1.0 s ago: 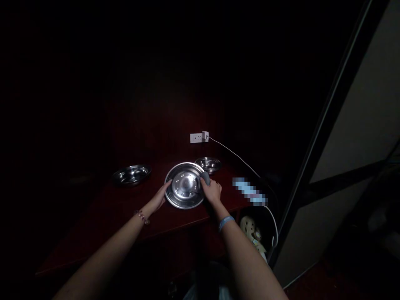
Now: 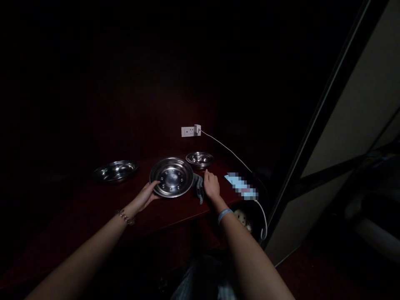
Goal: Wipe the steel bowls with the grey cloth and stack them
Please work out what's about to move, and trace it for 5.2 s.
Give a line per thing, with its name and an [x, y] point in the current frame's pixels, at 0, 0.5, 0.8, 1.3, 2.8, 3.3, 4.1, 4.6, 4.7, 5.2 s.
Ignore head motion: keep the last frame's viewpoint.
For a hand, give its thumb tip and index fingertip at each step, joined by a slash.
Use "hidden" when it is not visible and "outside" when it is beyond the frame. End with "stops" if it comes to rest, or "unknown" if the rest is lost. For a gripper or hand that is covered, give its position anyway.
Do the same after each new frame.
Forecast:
steel bowl: [171, 178] [171, 178] [171, 178] [170, 177] [168, 176] [167, 175] [162, 172] [157, 170] [157, 170] [150, 169]
grey cloth: [199, 187] [199, 187] [199, 187] [199, 187] [199, 187] [199, 187] [188, 196] [176, 194] [176, 192] [176, 188]
left hand: [160, 182]/[162, 180] [161, 182]/[162, 180] [161, 182]/[162, 180] [160, 182]/[162, 180] [157, 181]/[161, 178] [157, 181]/[161, 176] [153, 179]/[157, 175] [148, 178]/[152, 174] [147, 177]/[152, 173] [139, 176]/[145, 170]
right hand: [206, 171]/[202, 174] [218, 175]/[224, 170] [218, 175]/[225, 171] [214, 177]/[218, 173] [220, 178]/[223, 174] [217, 178]/[220, 171] [188, 184]/[189, 180] [172, 189]/[176, 185] [175, 185]/[177, 184] [163, 201]/[170, 188]

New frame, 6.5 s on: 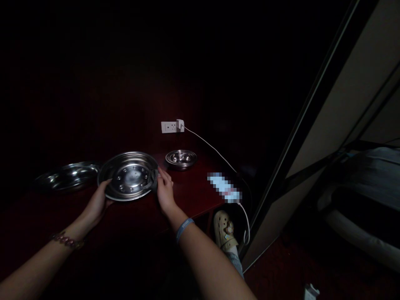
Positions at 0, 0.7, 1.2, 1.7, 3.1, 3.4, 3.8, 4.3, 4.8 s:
steel bowl: [129, 176] [139, 175] [140, 178] [147, 183] [145, 191] [143, 187] [143, 186] [142, 184] hidden
grey cloth: [156, 179] [163, 182] [166, 182] [174, 180] [177, 171] [178, 166] [159, 177] [125, 189] [161, 168]
left hand: [114, 182]/[121, 179] [126, 180]/[128, 176] [126, 187]/[125, 188] unknown
right hand: [156, 175]/[156, 169] [153, 180]/[161, 178] [157, 181]/[161, 178] [164, 180]/[166, 178] [166, 171]/[168, 168] [172, 167]/[177, 161] [160, 184]/[154, 172] [121, 198]/[117, 188] [162, 173]/[156, 171]

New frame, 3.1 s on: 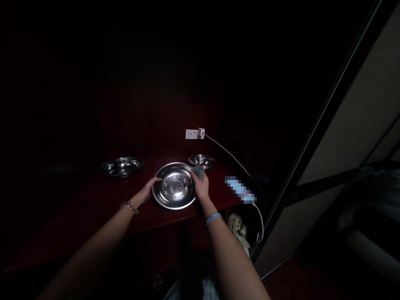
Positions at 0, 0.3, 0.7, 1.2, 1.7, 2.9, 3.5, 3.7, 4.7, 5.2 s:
steel bowl: [175, 185] [173, 182] [172, 181] [171, 179] hidden [172, 175] [171, 174] [168, 172] stops
grey cloth: [199, 172] [200, 168] [183, 176] [158, 182] [188, 168] [192, 178] [190, 176] [188, 177] [179, 184] [182, 184]
right hand: [193, 170]/[193, 169] [198, 168]/[201, 163] [186, 181]/[181, 171] [159, 188]/[155, 180] [191, 171]/[186, 169] [189, 174]/[187, 177] [187, 174]/[185, 180] [184, 174]/[182, 179] [175, 179]/[175, 179] unknown

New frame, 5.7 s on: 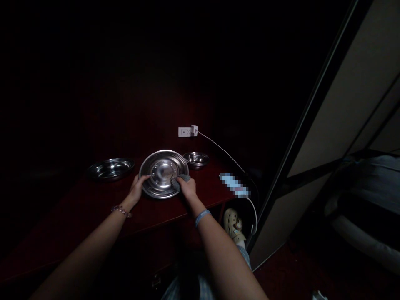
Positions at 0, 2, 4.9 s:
steel bowl: [164, 173] [167, 176] [146, 163]
grey cloth: [180, 182] [196, 170] [171, 185]
left hand: [148, 173]/[148, 172] [155, 176]/[156, 174] [125, 166]/[134, 163]
right hand: [177, 177]/[175, 177] [190, 167]/[195, 166] [169, 178]/[168, 181]

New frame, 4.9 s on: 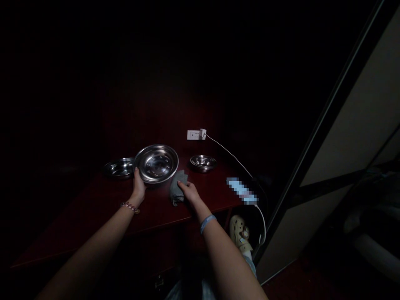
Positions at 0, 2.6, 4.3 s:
steel bowl: [156, 164] [183, 185] [182, 187]
grey cloth: [178, 187] [173, 195] [173, 195]
left hand: [136, 166]/[145, 164] [168, 172]/[175, 184] [165, 170]/[178, 184]
right hand: [177, 180]/[176, 183] [206, 163]/[203, 162] unknown

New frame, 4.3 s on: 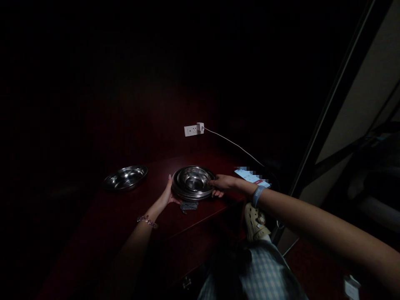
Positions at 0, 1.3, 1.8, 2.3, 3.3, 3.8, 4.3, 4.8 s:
steel bowl: [193, 187] hidden [208, 158] stops
left hand: [171, 172]/[187, 185] [180, 176]/[181, 176] [187, 184]/[189, 184] [189, 185]/[190, 186] [186, 184]/[189, 184] [138, 177]/[140, 173] [135, 182]/[137, 182] [135, 184]/[132, 184]

